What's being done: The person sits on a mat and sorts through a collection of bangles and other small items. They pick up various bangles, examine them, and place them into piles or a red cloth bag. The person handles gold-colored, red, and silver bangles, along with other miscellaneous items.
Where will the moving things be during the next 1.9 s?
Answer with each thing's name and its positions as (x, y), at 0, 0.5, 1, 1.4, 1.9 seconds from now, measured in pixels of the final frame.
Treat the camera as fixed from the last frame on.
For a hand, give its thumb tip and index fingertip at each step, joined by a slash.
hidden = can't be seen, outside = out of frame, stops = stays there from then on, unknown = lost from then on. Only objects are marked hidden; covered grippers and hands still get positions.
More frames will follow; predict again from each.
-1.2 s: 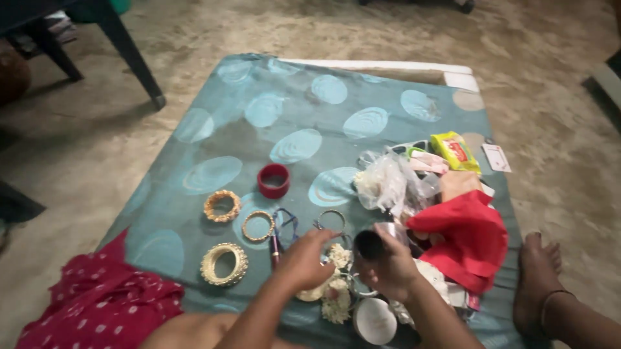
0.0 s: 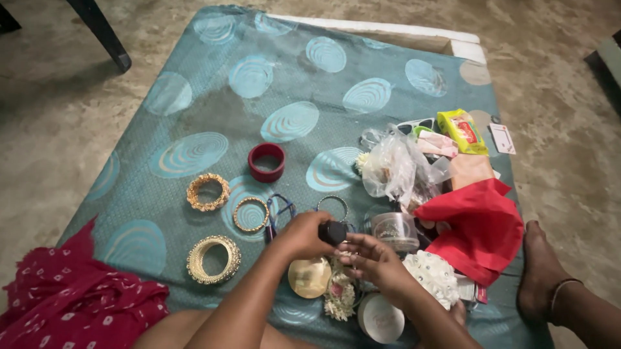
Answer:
small black bottle: (332, 233) (317, 216) (327, 222) (318, 218) (318, 218)
clear round plastic jar: (394, 232) (383, 229) (391, 227) (386, 228) (383, 224)
white flower garland: (340, 287) (340, 287) (340, 287) (339, 287) (350, 239)
left hand: (336, 257)/(336, 225) (322, 224)/(307, 203) (326, 240)/(321, 227) (343, 250)/(355, 242) (346, 252)/(342, 240)
right hand: (352, 257)/(346, 238) (390, 240)/(380, 210) (398, 228)/(414, 204) (398, 225)/(409, 216) (374, 239)/(382, 211)

